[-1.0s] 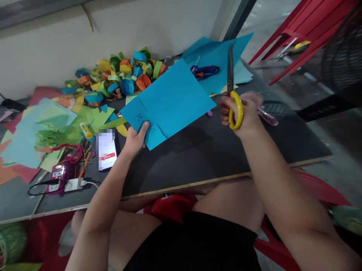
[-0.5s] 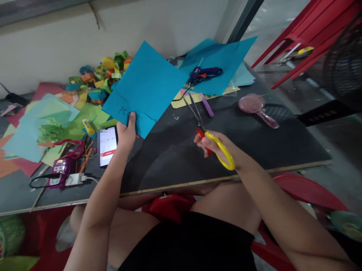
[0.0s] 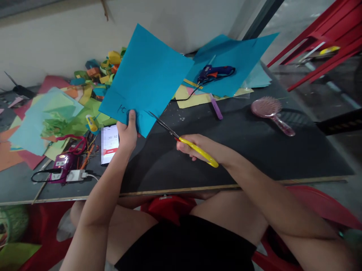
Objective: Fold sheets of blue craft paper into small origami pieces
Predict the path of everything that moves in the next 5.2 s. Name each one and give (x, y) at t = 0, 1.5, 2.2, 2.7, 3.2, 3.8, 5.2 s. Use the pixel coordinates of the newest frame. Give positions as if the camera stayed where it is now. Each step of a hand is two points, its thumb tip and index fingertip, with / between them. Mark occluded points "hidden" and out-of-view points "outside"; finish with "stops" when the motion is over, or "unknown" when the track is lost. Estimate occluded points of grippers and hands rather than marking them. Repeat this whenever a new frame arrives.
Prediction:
blue craft paper sheet: (146, 80) (201, 128) (150, 147) (160, 157) (162, 156) (154, 150) (154, 120)
scissors with red and yellow handles: (180, 139) (231, 121) stops
left hand: (132, 110)/(134, 118) (160, 133)/(153, 140) unknown

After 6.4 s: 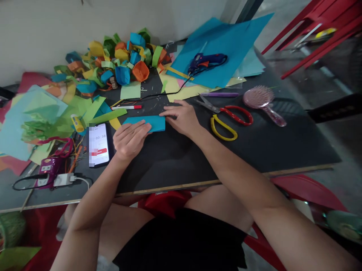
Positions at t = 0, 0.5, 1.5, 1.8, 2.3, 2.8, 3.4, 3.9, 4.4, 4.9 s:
blue craft paper sheet: (147, 123) (144, 120) (148, 117) (151, 99) (151, 104) (153, 102) (154, 112) (161, 98) (152, 92) (142, 94)
left hand: (147, 132)/(151, 129) (142, 129)/(145, 124) (137, 123)/(124, 110) (141, 122)/(114, 102) (158, 134)/(146, 110) (153, 130)/(144, 109) (149, 124)/(149, 124) (154, 127)/(146, 126) (155, 129)/(153, 125) (130, 112)/(131, 124)
right hand: (165, 116)/(159, 117) (157, 123)/(154, 116) (161, 118)/(161, 116) (181, 95)/(176, 101) (170, 106)/(172, 110) (158, 118)/(161, 122) (157, 118)/(169, 129) (170, 105)/(167, 107) (173, 104)/(168, 99) (163, 109)/(161, 114)

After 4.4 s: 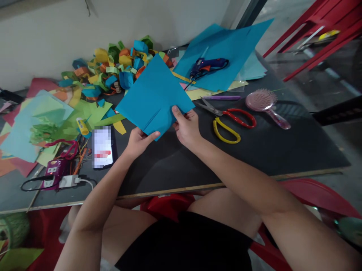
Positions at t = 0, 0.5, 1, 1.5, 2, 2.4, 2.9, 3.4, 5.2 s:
blue craft paper sheet: (155, 96) (145, 98) (143, 97) (145, 93) (149, 90) (148, 88) (155, 89) (159, 89) (154, 117)
left hand: (158, 132)/(156, 128) (133, 115)/(134, 127) (126, 114)/(124, 127) (145, 122)/(139, 137) (143, 123)/(141, 136) (141, 123)/(140, 139) (152, 125)/(152, 137) (151, 125)/(154, 137) (143, 120)/(157, 144)
right hand: (175, 107)/(170, 102) (166, 112)/(164, 117) (162, 116)/(159, 122) (164, 114)/(162, 121) (168, 111)/(166, 117) (169, 110)/(168, 118) (154, 129)/(156, 133) (157, 126)/(173, 131) (164, 115)/(170, 118)

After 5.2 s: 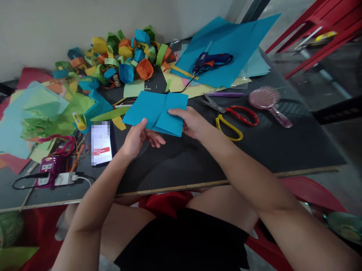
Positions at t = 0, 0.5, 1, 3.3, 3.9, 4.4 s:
blue craft paper sheet: (157, 112) (157, 118) (156, 118) hidden (152, 106) (161, 102)
left hand: (145, 115)/(159, 141) (159, 127)/(161, 140) (161, 129)/(157, 141) (112, 108)/(109, 112) (147, 121)/(137, 105) (154, 129)/(136, 106)
right hand: (167, 110)/(173, 114) (164, 116)/(173, 118) (165, 116)/(179, 118) unknown

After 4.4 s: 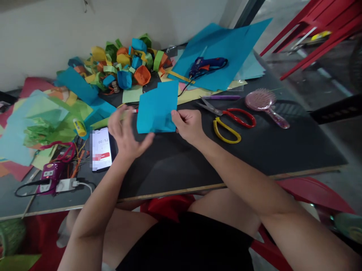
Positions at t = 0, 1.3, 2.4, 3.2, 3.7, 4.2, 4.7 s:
blue craft paper sheet: (158, 108) (148, 128) (157, 132) (160, 125) (149, 119) (146, 116) (144, 109)
left hand: (152, 135)/(134, 113) (163, 151)/(177, 152) (171, 158)/(181, 161) (146, 124)/(132, 108) (138, 119)/(131, 112) (139, 122)/(135, 115) (131, 118)/(126, 116)
right hand: (170, 111)/(180, 130) (166, 116)/(177, 128) (174, 110)/(184, 120) (176, 100)/(186, 116) (180, 96)/(178, 115) (154, 134)/(167, 98) (170, 116)/(167, 113)

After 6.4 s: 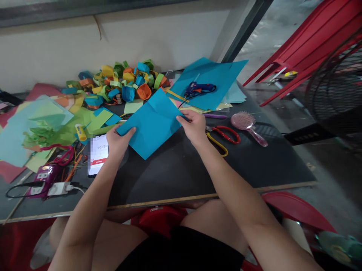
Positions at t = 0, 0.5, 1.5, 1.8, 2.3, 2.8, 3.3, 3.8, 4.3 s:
blue craft paper sheet: (150, 123) (154, 119) (147, 123) (143, 128) (154, 138) (153, 139) (158, 134) (157, 135) (151, 139)
left hand: (134, 129)/(127, 126) (135, 126)/(129, 123) (152, 144)/(163, 138) (149, 144)/(155, 138) (154, 152)/(160, 149) (149, 153)/(157, 148) (148, 151)/(156, 148) (150, 156)/(159, 154) (149, 156)/(155, 153)
right hand: (177, 116)/(177, 114) (196, 104)/(171, 112) (160, 129)/(164, 133) (164, 136)/(161, 135) (161, 145)/(160, 146) (176, 125)/(177, 125) (165, 139)/(162, 142) (166, 142)/(163, 140) (172, 132)/(170, 133)

